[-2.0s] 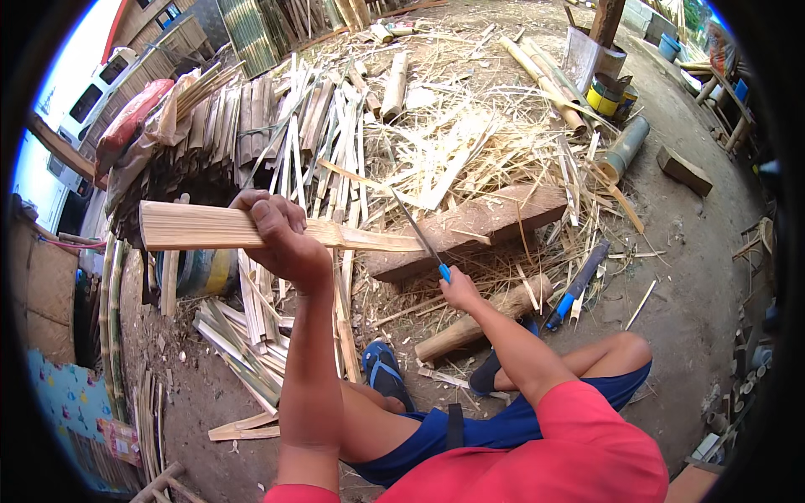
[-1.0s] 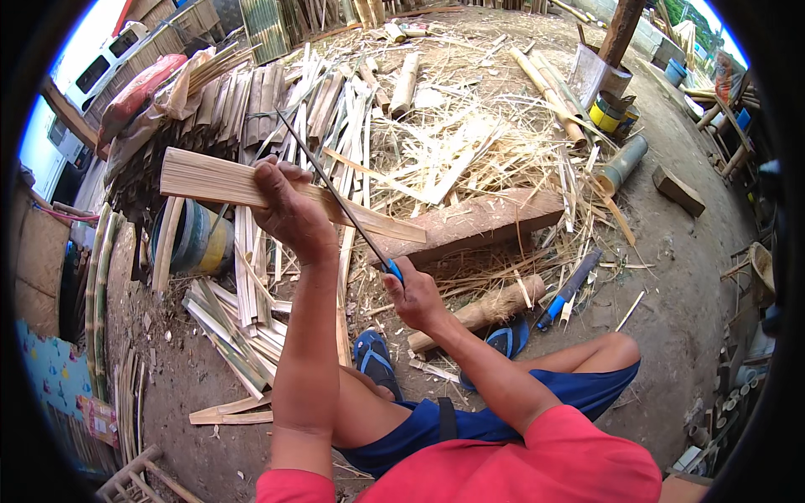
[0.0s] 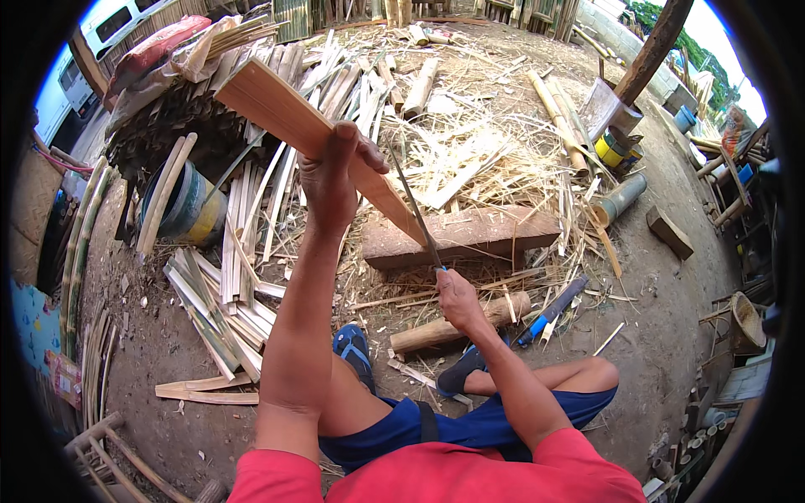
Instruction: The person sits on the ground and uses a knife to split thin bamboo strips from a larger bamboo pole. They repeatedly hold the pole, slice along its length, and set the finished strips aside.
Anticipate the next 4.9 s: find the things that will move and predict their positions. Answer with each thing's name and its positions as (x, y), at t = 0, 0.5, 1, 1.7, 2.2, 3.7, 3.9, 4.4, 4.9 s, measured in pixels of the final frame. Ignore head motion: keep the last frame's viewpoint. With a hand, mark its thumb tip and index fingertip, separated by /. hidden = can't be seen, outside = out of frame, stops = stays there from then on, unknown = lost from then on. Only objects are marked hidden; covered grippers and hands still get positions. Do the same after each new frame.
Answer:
knife with blue handle: (419, 216) (406, 214) (436, 252) (427, 242) (438, 252) (326, 303) (300, 308) (285, 311) (319, 294)
wide tan bamboo slat: (340, 153) (324, 164) (325, 158) (358, 144) (345, 148) (205, 335) (202, 367) (198, 395) (202, 395)
left hand: (341, 126)/(358, 143) (312, 121)/(325, 138) (290, 143)/(334, 107) (369, 135)/(368, 137) (357, 132)/(351, 131) (249, 337)/(240, 345) (231, 359)/(226, 370) (235, 386)/(234, 395) (302, 330)/(294, 323)
right hand: (442, 272)/(445, 289) (427, 274)/(432, 284) (447, 298)/(452, 306) (437, 276)/(440, 289) (447, 288)/(448, 307) (359, 320)/(368, 314) (343, 325)/(355, 317) (327, 323)/(343, 317) (353, 317)/(367, 311)

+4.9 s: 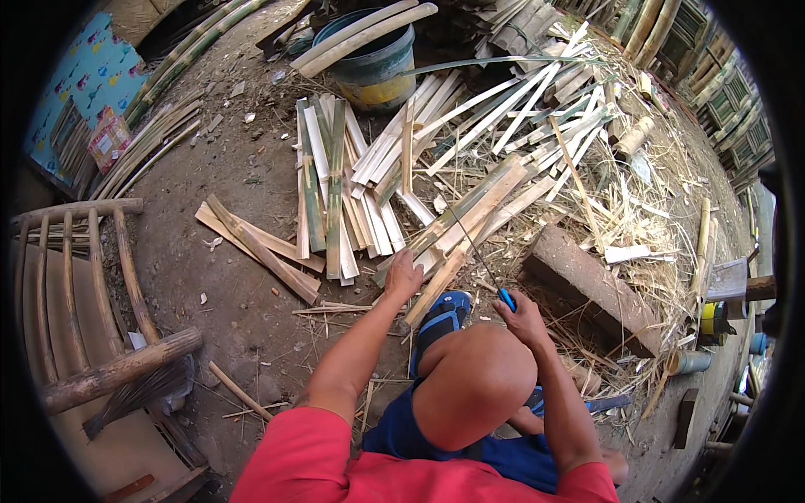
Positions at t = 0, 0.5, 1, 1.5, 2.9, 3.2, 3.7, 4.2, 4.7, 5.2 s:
knife with blue handle: (478, 255) (527, 261) (614, 294) (644, 323) (690, 268) (659, 281) (687, 242) (651, 235) (625, 233) (587, 251)
green-backed bamboo slat: (453, 218) (473, 187) (596, 115) (677, 234) (701, 278) (692, 265) (689, 250) (677, 242) (671, 230) (651, 222)
left hand: (419, 266)/(414, 252) (430, 266)/(415, 248) (668, 107)/(655, 83) unknown
right hand: (496, 303)/(506, 304) (524, 313)/(530, 319) (580, 352)/(578, 353) (609, 385)/(621, 370) (636, 367)/(644, 361) (633, 344)/(639, 337) (646, 328)/(651, 324) (620, 313)/(625, 310) (597, 305)/(603, 305) (570, 321)/(577, 316)

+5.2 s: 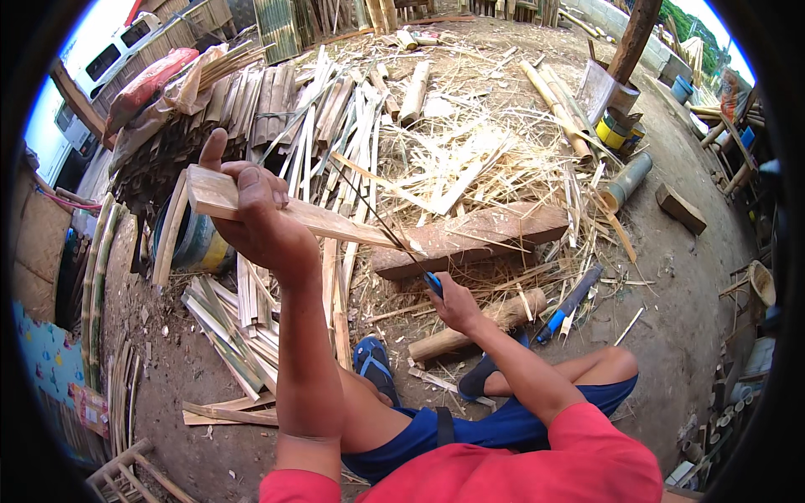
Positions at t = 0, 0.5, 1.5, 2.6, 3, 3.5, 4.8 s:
knife with blue handle: (392, 236) (496, 260) (395, 236) (348, 237) (397, 243) (397, 237) (374, 222)
green-backed bamboo slat: (308, 219) (309, 218) (321, 226) (299, 234) (307, 221) (312, 221) (336, 209)
left hand: (253, 170)/(224, 132) (221, 165)/(212, 134) (247, 182)/(278, 175) (218, 180)/(248, 181) (226, 164)/(253, 165) (219, 186)/(252, 172) (295, 162)/(286, 166)
right hand: (431, 293)/(438, 283) (489, 296)/(498, 289) (432, 304)/(438, 311) (408, 305)/(418, 309) (422, 296)/(428, 303) (431, 299)/(437, 307) (417, 308)/(422, 313)

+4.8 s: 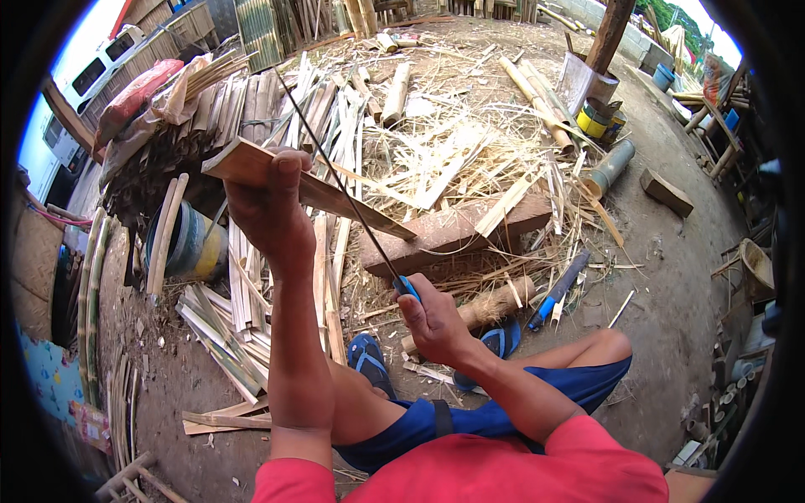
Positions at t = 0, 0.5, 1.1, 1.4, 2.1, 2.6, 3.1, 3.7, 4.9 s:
knife with blue handle: (358, 214) (407, 252) (414, 250) (421, 258) (433, 265) (433, 265) (367, 229) (400, 250) (363, 233)
green-backed bamboo slat: (321, 195) (315, 183) (317, 183) (317, 179) (400, 111) (319, 164) (290, 210) (284, 212) (294, 200)
left hand: (282, 152)/(274, 159) (295, 146)/(291, 151) (286, 163)/(300, 166) (296, 163)/(312, 166) (347, 173)/(326, 152) (347, 166)/(328, 148) (268, 178)/(267, 176) (263, 181)/(260, 173) (245, 178)/(285, 179)
right hand: (404, 293)/(410, 299) (425, 291)/(428, 300) (429, 280)/(436, 291) (435, 290)/(441, 298) (445, 301)/(447, 316) (448, 309)/(451, 298) (388, 279)/(397, 265) (408, 288)/(416, 282) (409, 291)/(416, 297)

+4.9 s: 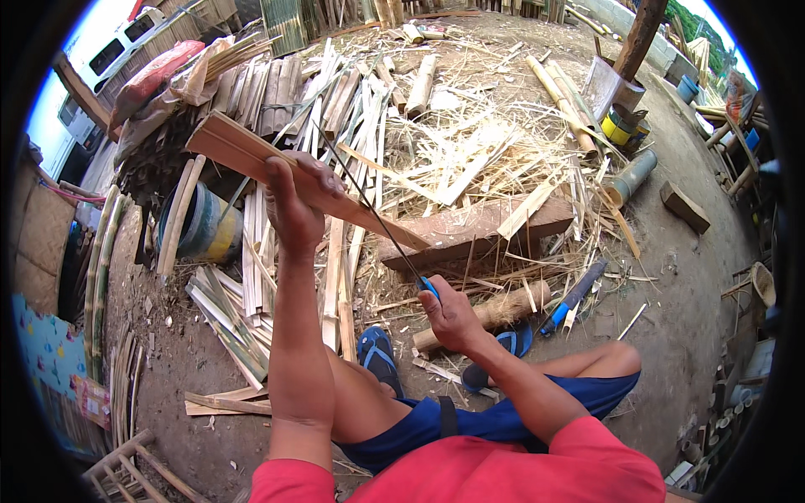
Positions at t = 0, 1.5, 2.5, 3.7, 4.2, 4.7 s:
knife with blue handle: (384, 226) (387, 224) (416, 234) (372, 263) (317, 324) (316, 323)
green-backed bamboo slat: (317, 191) (323, 184) (320, 175) (235, 213) (235, 381) (227, 418)
left hand: (267, 165)/(309, 168) (302, 165)/(310, 156) (332, 153)/(328, 153) (308, 265)/(294, 264) (291, 370)/(287, 381) (283, 389)/(274, 393)
right hand: (427, 290)/(434, 295) (419, 296)/(425, 295) (432, 272)/(438, 286) (406, 297)/(418, 303) (356, 333)/(367, 323) (346, 333)/(359, 323)

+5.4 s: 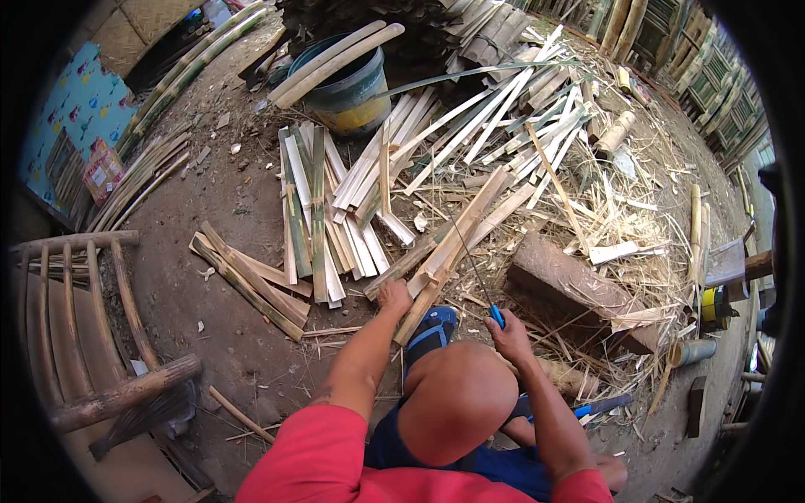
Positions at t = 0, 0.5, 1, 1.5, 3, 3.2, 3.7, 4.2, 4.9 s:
knife with blue handle: (478, 277) (580, 274) (616, 318) (721, 284) (612, 281) (725, 213) (612, 255) (574, 261) (605, 336)
pale bamboo slat with node: (458, 231) (507, 147) (594, 172) (642, 251) (652, 231) (639, 235) (629, 228) (617, 206) (612, 202)
left hand: (408, 297)/(403, 283) (488, 230)/(478, 193) (641, 182)/(630, 143) (755, 246)/(769, 201) unknown
right hand: (486, 319)/(495, 319) (551, 335)/(550, 338) (574, 375)/(586, 366) (644, 403)/(667, 382) (606, 316)/(613, 315) (659, 320)/(667, 314) (597, 304)/(598, 303) (562, 308)/(567, 307) (571, 362)/(576, 363)

